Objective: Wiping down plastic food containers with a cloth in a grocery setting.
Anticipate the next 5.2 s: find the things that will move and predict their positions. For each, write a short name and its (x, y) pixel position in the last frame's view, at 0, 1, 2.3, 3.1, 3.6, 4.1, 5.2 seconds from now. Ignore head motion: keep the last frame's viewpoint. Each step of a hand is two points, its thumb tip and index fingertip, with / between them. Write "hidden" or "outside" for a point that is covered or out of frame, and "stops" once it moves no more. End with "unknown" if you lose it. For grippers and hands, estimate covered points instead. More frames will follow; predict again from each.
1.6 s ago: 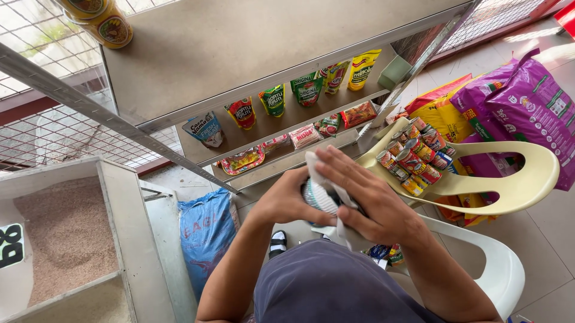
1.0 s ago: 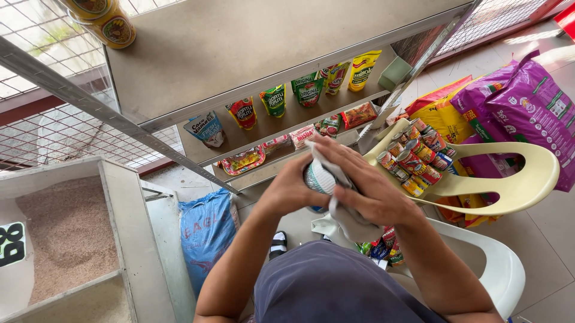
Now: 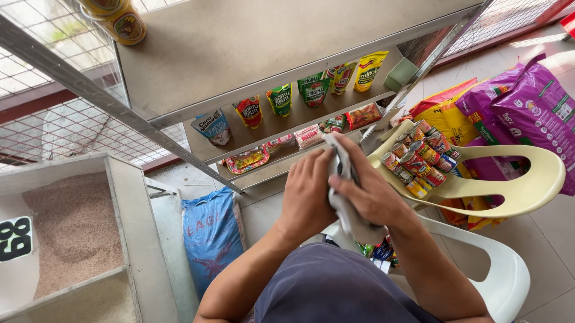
light blue noodle cup: (336, 170) (269, 197) (315, 169) (393, 185) (377, 187) (358, 185) (263, 185)
grey wiping cloth: (350, 199) (281, 197) (330, 195) (414, 188) (423, 194) (395, 205) (283, 191)
left hand: (341, 193)/(329, 148) (282, 230)/(271, 166) (312, 178)/(311, 139) (407, 198)/(386, 152) (380, 187)/(380, 182) (357, 179)/(365, 176) (251, 179)/(247, 156)
right hand: (334, 179)/(336, 134) (272, 189)/(269, 157) (319, 184)/(344, 156) (417, 182)/(412, 169) (415, 191)/(415, 177) (376, 232)/(392, 205) (276, 200)/(273, 167)

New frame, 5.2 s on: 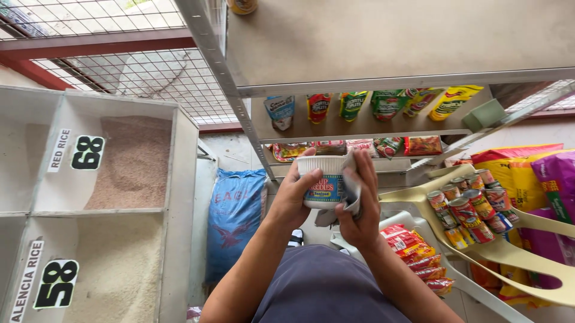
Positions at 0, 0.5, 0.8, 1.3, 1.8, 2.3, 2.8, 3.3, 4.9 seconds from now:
light blue noodle cup: (322, 181) (301, 173) (344, 183) (379, 207) (396, 208) (385, 202) (391, 203) (399, 198) (329, 210)
grey wiping cloth: (349, 193) (323, 204) (337, 239) (364, 252) (421, 207) (434, 224) (435, 271) (421, 249) (353, 228)
left hand: (316, 171)/(314, 149) (294, 165)/(292, 148) (348, 215)/(335, 153) (383, 242)/(364, 172) (407, 234)/(379, 179) (375, 193)/(377, 179) (362, 181)/(393, 183) (370, 178)/(406, 185) (333, 236)/(337, 188)
right hand: (338, 199)/(347, 167) (334, 199)/(334, 177) (366, 197)/(344, 186) (402, 207)/(381, 199) (449, 212)/(423, 196) (464, 235)/(438, 219) (450, 271)/(430, 247) (433, 272)/(412, 245) (354, 205)/(343, 193)

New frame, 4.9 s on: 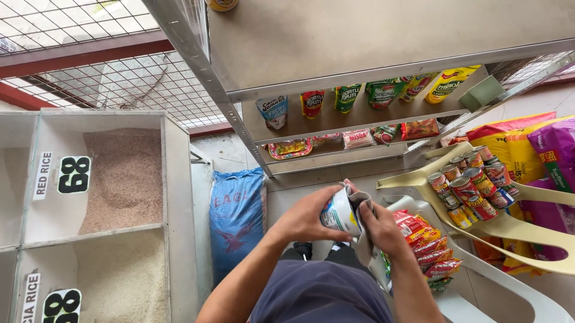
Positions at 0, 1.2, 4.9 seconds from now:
light blue noodle cup: (340, 214) (291, 25) hidden
left hand: (348, 241)/(344, 189) (313, 49)/(278, 17) (363, 178)/(343, 170)

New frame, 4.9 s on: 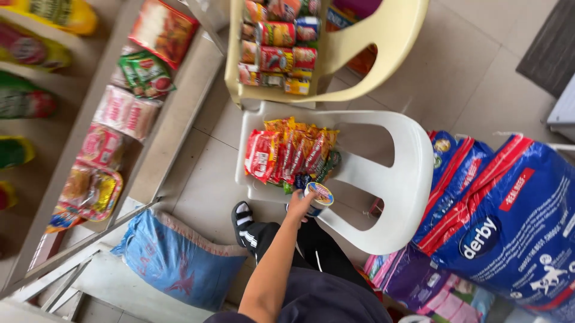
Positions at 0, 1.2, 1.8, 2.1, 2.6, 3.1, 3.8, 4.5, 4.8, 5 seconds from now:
white and dark blue noodle cup: (317, 198) (315, 233) (322, 233) (333, 227) (359, 216) (359, 197) (365, 192) (359, 191) (365, 195) (359, 195)
grey wiping cloth: hidden (342, 222) (341, 233) (368, 214) (397, 188) (395, 197) (405, 174) (396, 190) (406, 173) (389, 194)
left hand: (317, 193)/(298, 190) (298, 206)/(320, 209) (300, 207)/(329, 206) (315, 201)/(336, 200) (346, 200)/(356, 196) (341, 185)/(350, 184) (347, 180)/(344, 172) (361, 192)/(344, 169) (350, 181)/(347, 167) (352, 186)/(352, 171)
right hand: (462, 312)/(454, 302) (325, 225)/(341, 202) (320, 232)/(341, 198) (349, 227)/(360, 195) (384, 197)/(396, 172) (376, 207)/(390, 167) (384, 183)/(392, 164) (376, 202)/(396, 157) (386, 180)/(397, 159) (369, 225)/(383, 166)

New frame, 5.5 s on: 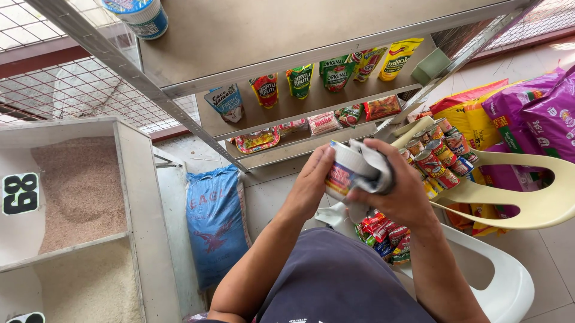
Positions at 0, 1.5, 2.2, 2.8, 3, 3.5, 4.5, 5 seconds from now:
white and dark blue noodle cup: (344, 172) (347, 177) (352, 171) (355, 172) (359, 169) (357, 171) (352, 170) (351, 177)
grey wiping cloth: (374, 171) (373, 183) (390, 173) (399, 169) (379, 172) (380, 171) (375, 169) (392, 164)
left hand: (325, 147)/(344, 147) (331, 148)/(347, 152) (348, 156)/(346, 141) (358, 164)/(345, 140) (339, 150)/(347, 142) (348, 158)/(349, 145) (343, 155)/(352, 152) (353, 169)/(350, 149)
right hand: (349, 190)/(375, 144) (357, 197)/(377, 152) (368, 177)/(388, 152) (383, 168)/(397, 155) (351, 196)/(389, 141) (357, 175)/(389, 140) (355, 184)/(386, 140) (383, 170)/(407, 145)

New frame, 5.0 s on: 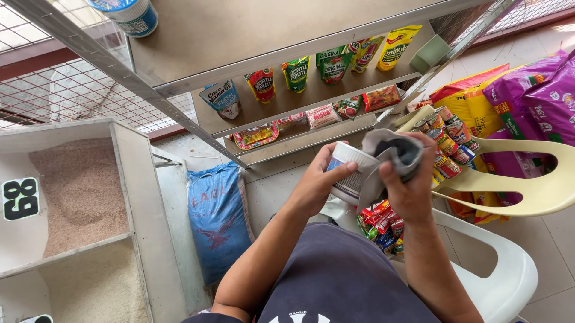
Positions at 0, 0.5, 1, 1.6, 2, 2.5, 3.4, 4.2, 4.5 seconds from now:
white and dark blue noodle cup: (349, 172) (347, 174) (341, 174) (340, 171) (339, 169) (342, 172) (317, 163) (266, 168) (239, 161)
grey wiping cloth: (390, 158) (398, 153) (374, 169) (378, 156) (371, 159) (377, 164) (337, 172) (296, 175) (257, 187)
left hand: (350, 163)/(347, 143) (347, 161)/(351, 146) (329, 142)/(339, 141) (341, 153)/(334, 138) (329, 147)/(332, 137) (338, 152)/(336, 135) (337, 193)/(310, 125) (281, 200)/(243, 123) (257, 197)/(206, 123)
right hand: (381, 165)/(405, 138) (377, 158)/(408, 135) (354, 185)/(374, 144) (359, 160)/(379, 137) (353, 163)/(369, 140) (349, 177)/(375, 139) (336, 181)/(327, 153) (287, 184)/(280, 155) (260, 212)/(243, 172)

